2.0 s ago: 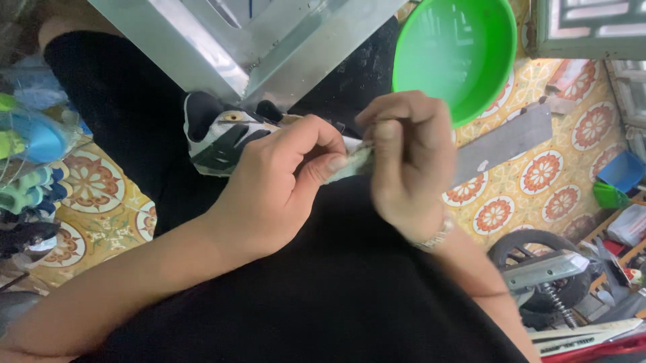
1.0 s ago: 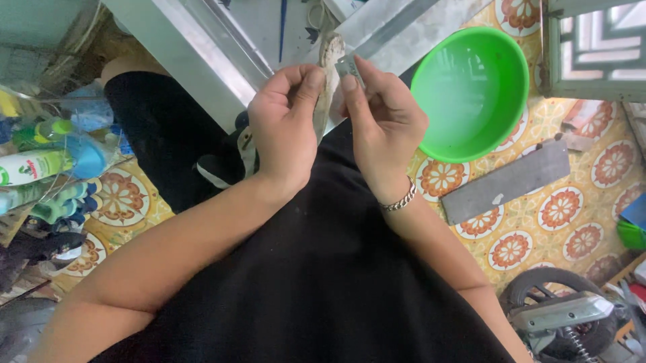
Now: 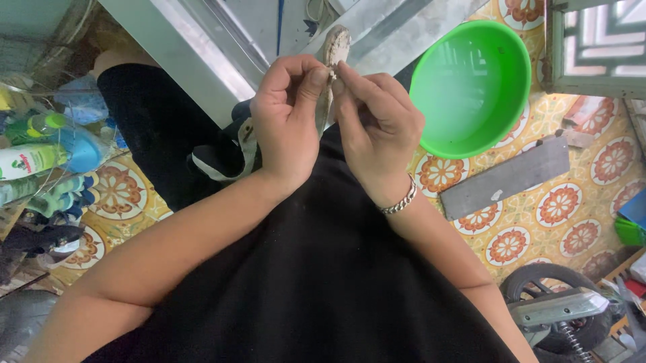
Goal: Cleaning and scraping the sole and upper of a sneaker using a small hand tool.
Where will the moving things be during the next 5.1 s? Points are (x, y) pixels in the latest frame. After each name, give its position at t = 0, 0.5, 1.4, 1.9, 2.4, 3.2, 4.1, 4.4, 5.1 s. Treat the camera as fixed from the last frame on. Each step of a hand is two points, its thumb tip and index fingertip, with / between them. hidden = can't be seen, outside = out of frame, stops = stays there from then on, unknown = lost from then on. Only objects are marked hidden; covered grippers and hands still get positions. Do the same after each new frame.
white and black sneaker: (323, 103) (321, 104) (322, 104) (327, 115) (309, 131) (335, 105) (353, 93) (335, 111) (311, 85)
small razor blade: (334, 74) (335, 80) (361, 76) (396, 28) (467, 53) (472, 125) (523, 66) (538, 49) outside
left hand: (322, 71)/(324, 73) (320, 73)/(321, 74) (313, 68)/(316, 71) (318, 89)/(320, 90) (262, 24)/outside (351, 139)/(354, 126) (265, 113)/(278, 106) (297, 139)/(281, 115) (310, 93)/(302, 70)
right hand: (342, 86)/(343, 61) (343, 93)/(345, 69) (361, 89)/(369, 64) (394, 34)/(394, 33) (456, 52)/(452, 50) (470, 135)/(485, 128) (514, 68)/(508, 74) (531, 58)/(515, 49) outside/(368, 1)

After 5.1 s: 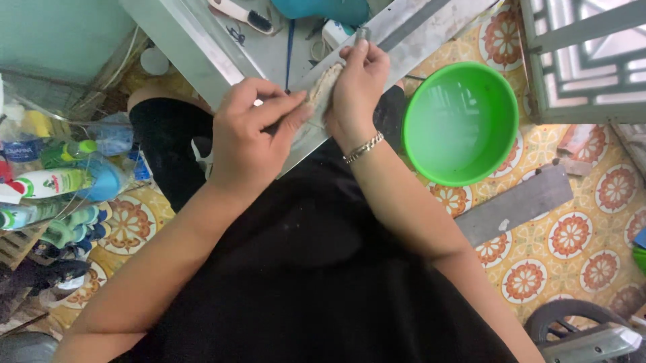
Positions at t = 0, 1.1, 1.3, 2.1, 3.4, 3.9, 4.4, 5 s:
white and black sneaker: (311, 111) (308, 122) (306, 123) (309, 120) (304, 120) stops
small razor blade: (362, 36) (315, 95) (317, 91) (315, 97) (315, 96) (312, 95) stops
left hand: (309, 111)/(302, 93) (301, 103)/(298, 104) (302, 103)/(298, 106) (304, 102)/(301, 103) (300, 102)/(297, 102) (301, 97)/(297, 99) (304, 97)/(298, 100) (299, 112)/(286, 84)
right hand: (362, 45)/(357, 49) (320, 102)/(319, 94) (320, 101)/(319, 87) (319, 104)/(317, 92) (319, 105)/(319, 91) (318, 104)/(317, 91) stops

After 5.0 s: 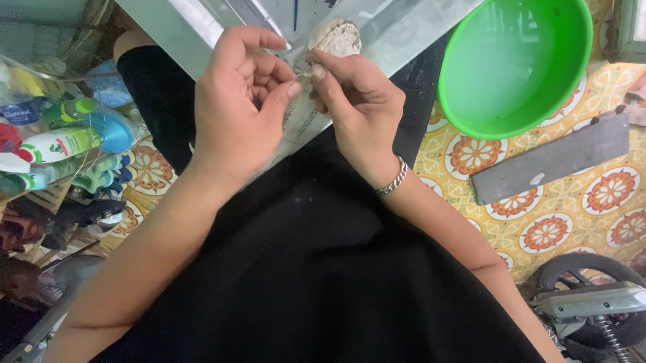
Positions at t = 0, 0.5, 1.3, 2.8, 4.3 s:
white and black sneaker: (301, 99) (304, 94) (300, 95) (304, 75) (303, 78)
small razor blade: (312, 63) (309, 62) (308, 66) (306, 32) (310, 43)
left hand: (297, 85)/(277, 49) (290, 76)/(264, 64) (288, 73)/(252, 57) (297, 35)/(257, 35) (299, 37)/(253, 39)
right hand: (318, 72)/(317, 55) (313, 71)/(313, 56) (312, 76)/(310, 58) (315, 43)/(314, 22) (315, 45)/(316, 32)

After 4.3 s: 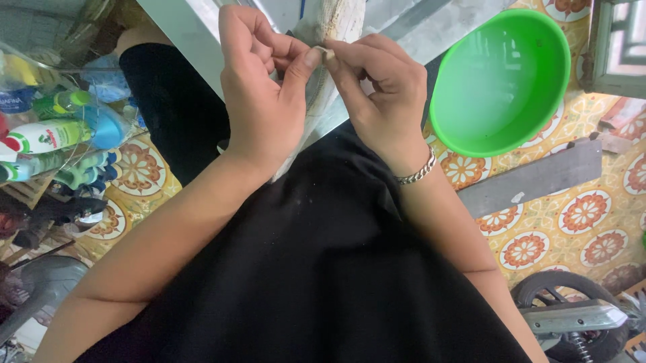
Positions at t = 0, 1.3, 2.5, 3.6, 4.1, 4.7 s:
white and black sneaker: (318, 86) (318, 85) (301, 55) (318, 79) (320, 85) (316, 87)
small razor blade: (327, 53) (328, 60) (368, 63) (334, 62) (325, 61) (323, 65)
left hand: (317, 47)/(274, 46) (317, 47)/(271, 42) (310, 79)/(316, 85) (310, 75)/(291, 38) (313, 70)/(280, 48) (310, 70)/(273, 54)
right hand: (331, 56)/(333, 44) (331, 66)/(333, 49) (370, 71)/(374, 59) (338, 70)/(342, 57) (330, 68)/(334, 50) (329, 71)/(331, 55)

